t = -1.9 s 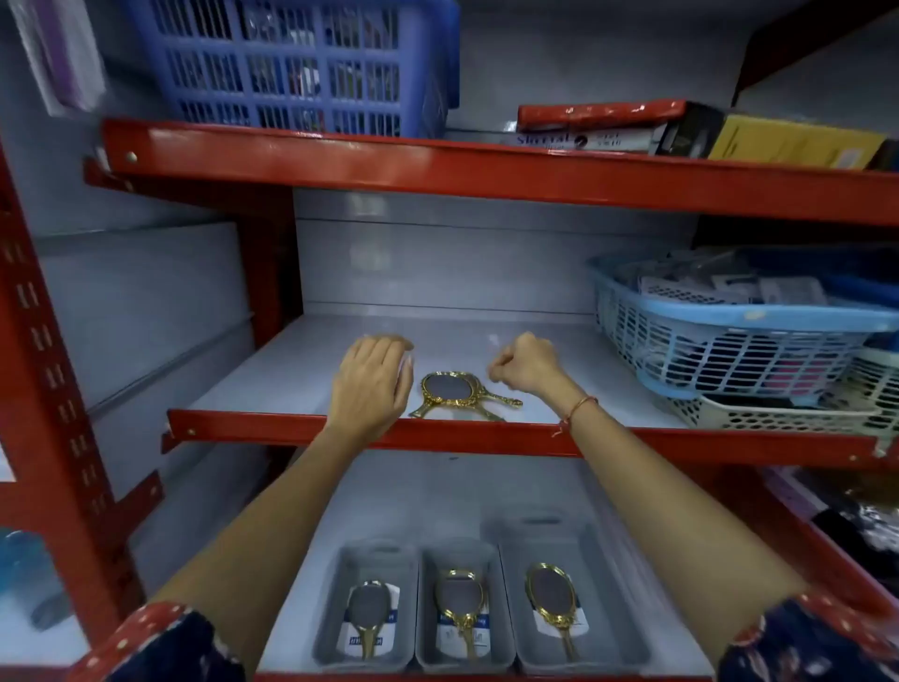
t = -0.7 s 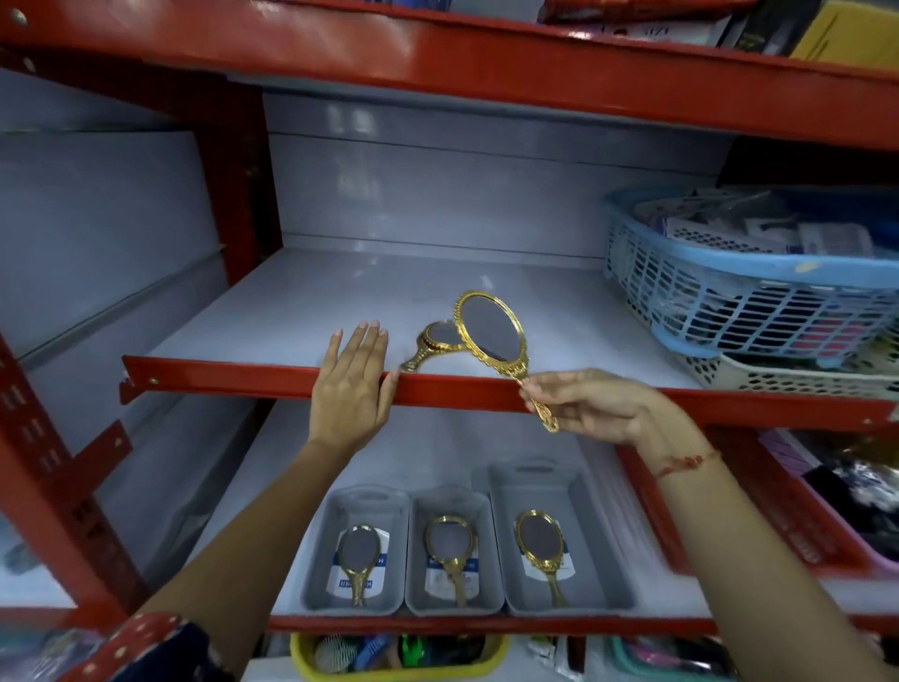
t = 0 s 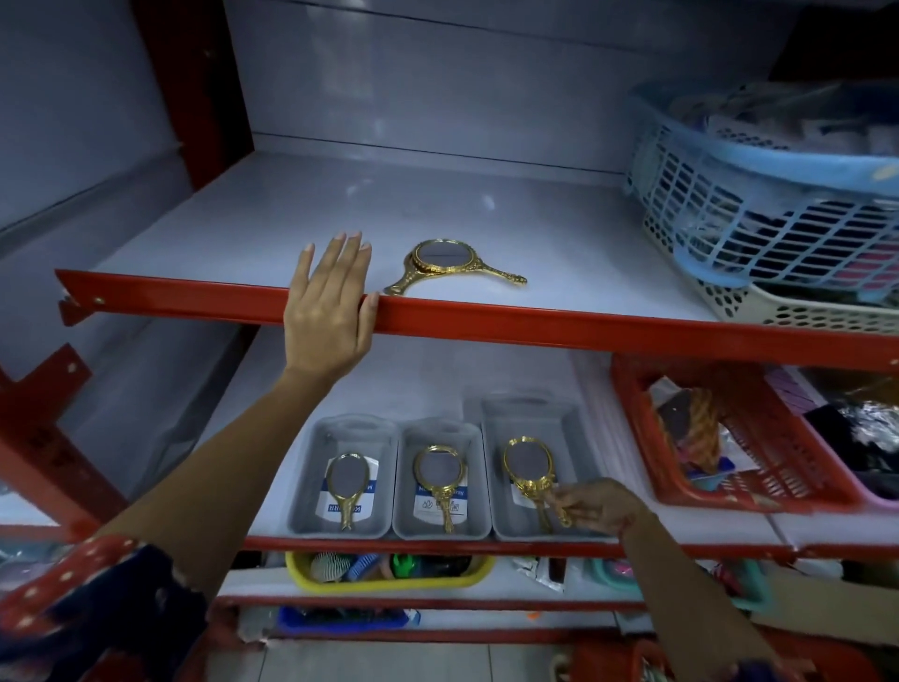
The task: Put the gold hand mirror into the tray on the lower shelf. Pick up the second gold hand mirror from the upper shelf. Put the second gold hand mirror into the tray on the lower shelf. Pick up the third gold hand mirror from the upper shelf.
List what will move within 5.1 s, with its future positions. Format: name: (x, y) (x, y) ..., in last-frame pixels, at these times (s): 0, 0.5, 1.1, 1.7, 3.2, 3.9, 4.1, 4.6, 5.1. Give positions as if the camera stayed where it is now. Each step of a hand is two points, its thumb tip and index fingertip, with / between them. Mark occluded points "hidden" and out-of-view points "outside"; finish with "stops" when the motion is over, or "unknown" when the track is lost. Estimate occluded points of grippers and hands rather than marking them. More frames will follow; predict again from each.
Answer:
round gold hand mirror: (454, 257) (454, 257) (454, 257) (454, 258) (447, 457) (441, 473) stops
right hand: (551, 508)/(550, 504) (555, 507)/(566, 508) (503, 331)/(502, 316) (485, 277)/(501, 271) (451, 493)/(462, 489) (452, 491)/(446, 498) (456, 447)/(448, 450) (470, 258)/(455, 256) (453, 246)/(452, 244)

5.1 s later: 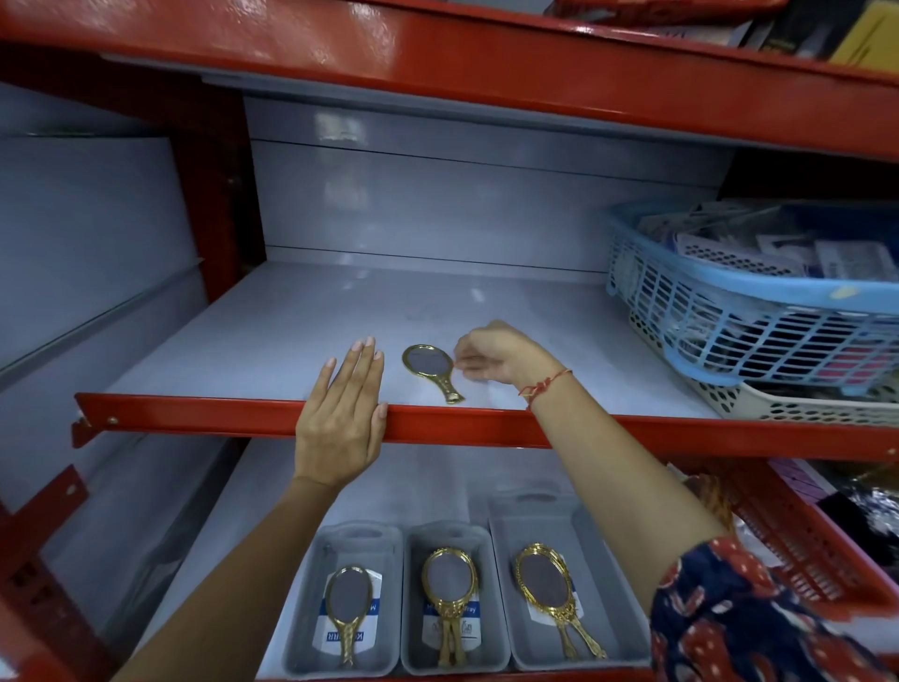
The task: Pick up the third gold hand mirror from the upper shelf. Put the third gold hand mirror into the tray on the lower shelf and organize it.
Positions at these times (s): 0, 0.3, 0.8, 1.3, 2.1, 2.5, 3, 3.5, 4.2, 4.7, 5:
small oval gold hand mirror: (431, 366) (432, 366) (445, 355) (429, 484) (349, 601) stops
left hand: (376, 391)/(368, 347) (376, 391)/(368, 348) (375, 397)/(367, 360) (360, 492)/(354, 432) (304, 565)/(337, 569) (301, 565)/(335, 582) (304, 562)/(343, 594) (315, 562)/(344, 586) (403, 558)/(429, 599) (425, 563)/(446, 593) (426, 560)/(446, 589)
right hand: (458, 352)/(458, 350) (447, 384)/(467, 374) (457, 382)/(471, 377) (438, 517)/(449, 496) (370, 615)/(371, 609) (362, 625)/(361, 620) (346, 620)/(339, 631) (346, 620)/(345, 631) (468, 590)/(453, 603) (443, 592)/(439, 597) (447, 590)/(442, 605)

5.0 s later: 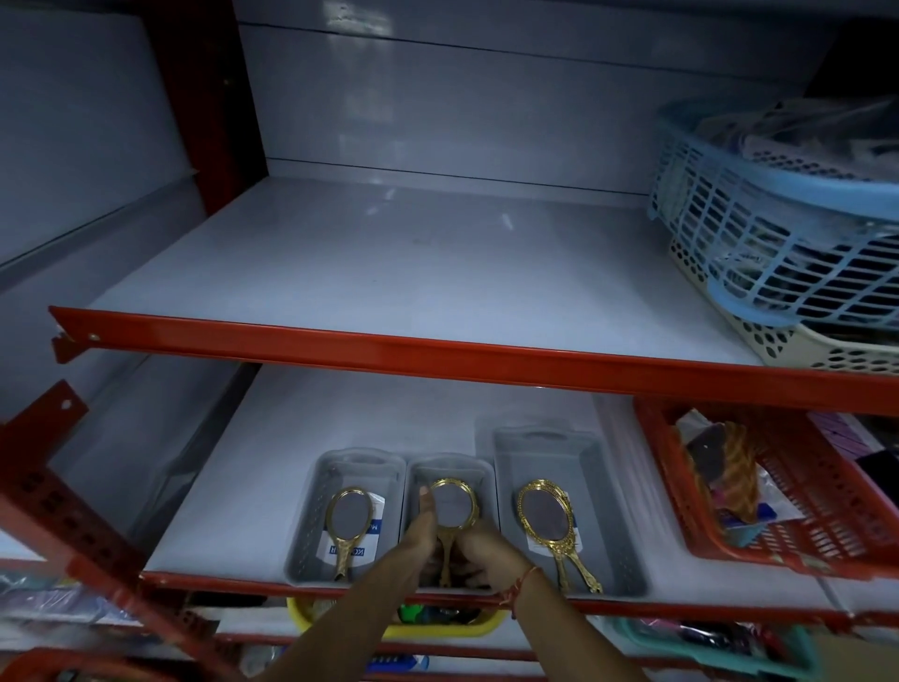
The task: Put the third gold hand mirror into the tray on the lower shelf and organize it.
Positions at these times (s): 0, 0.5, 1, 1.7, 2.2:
left hand: (425, 488)/(446, 516) (450, 476)/(476, 498) (531, 502)/(535, 522) (532, 500)/(540, 521) (529, 501)/(568, 537)
right hand: (444, 519)/(439, 530) (497, 502)/(495, 512) (584, 538)/(577, 542) (572, 546)/(563, 549) (566, 556)/(559, 557)

